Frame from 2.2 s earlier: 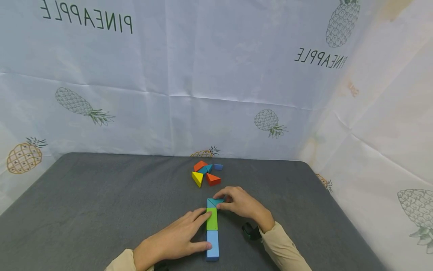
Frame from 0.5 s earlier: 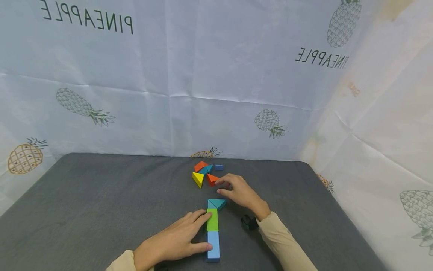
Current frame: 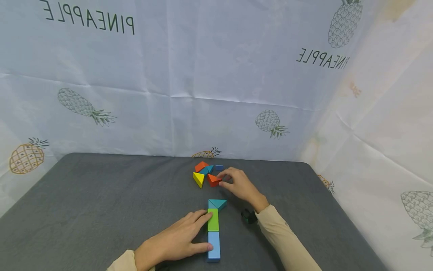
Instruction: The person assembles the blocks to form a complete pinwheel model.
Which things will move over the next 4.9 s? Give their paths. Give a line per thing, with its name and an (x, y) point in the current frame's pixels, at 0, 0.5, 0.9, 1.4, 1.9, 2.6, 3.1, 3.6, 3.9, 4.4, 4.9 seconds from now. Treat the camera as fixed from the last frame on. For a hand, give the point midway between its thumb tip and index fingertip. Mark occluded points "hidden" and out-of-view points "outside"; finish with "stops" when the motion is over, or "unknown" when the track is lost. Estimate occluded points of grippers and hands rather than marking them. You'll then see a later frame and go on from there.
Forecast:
light blue triangular block: (220, 167) (220, 167) (220, 167) (219, 168) (220, 168) (220, 168) (222, 171) (223, 172) (225, 173) stops
right hand: (218, 183) (219, 179) (218, 174) (218, 171) (217, 172) (216, 172) (217, 175) (220, 175) (222, 175) (224, 176) (223, 179)

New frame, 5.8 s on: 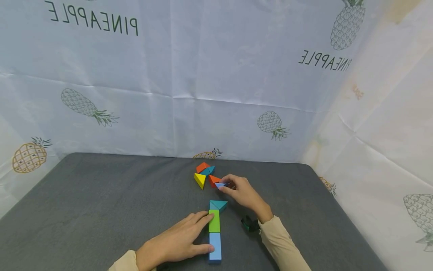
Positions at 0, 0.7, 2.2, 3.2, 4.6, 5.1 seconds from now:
light blue triangular block: (221, 185) (216, 193) (215, 195) stops
right hand: (218, 188) (214, 195) (216, 193) (213, 198) (215, 193) (216, 187)

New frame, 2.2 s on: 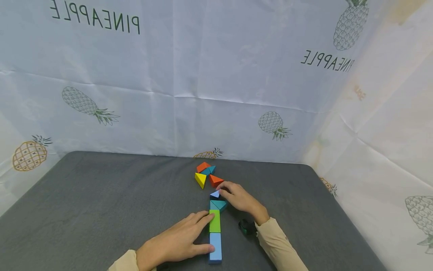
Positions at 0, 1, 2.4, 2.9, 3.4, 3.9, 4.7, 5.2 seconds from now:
right hand: (217, 193) (214, 198) (216, 192) (217, 187) (216, 184) stops

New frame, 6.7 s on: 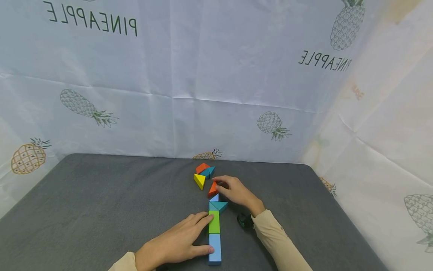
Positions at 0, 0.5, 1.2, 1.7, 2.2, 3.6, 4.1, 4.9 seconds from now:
left hand: (215, 235) (215, 235) (215, 236) (214, 235) (214, 234) (203, 189) (206, 178) (210, 172)
right hand: (213, 185) (212, 189) (211, 192) (212, 192) (215, 199) (214, 207) stops

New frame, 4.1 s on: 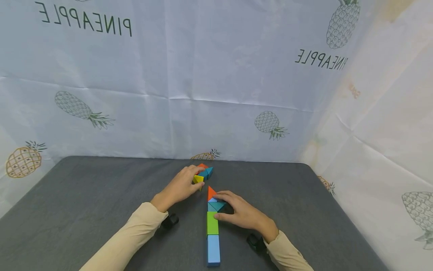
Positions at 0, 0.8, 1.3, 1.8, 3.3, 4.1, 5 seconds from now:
teal-blue triangular block: (209, 172) (209, 172) (210, 171) (210, 172) (206, 174) (202, 185) (198, 200)
left hand: (204, 179) (208, 173) (209, 173) (209, 174) (206, 177) (200, 189) (199, 204)

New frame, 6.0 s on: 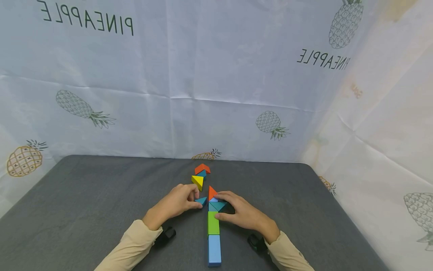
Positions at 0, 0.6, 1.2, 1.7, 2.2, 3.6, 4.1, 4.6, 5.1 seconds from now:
left hand: (198, 206) (200, 206) (203, 204) (203, 206) (203, 204) (205, 200) (201, 196) (198, 191) (197, 184)

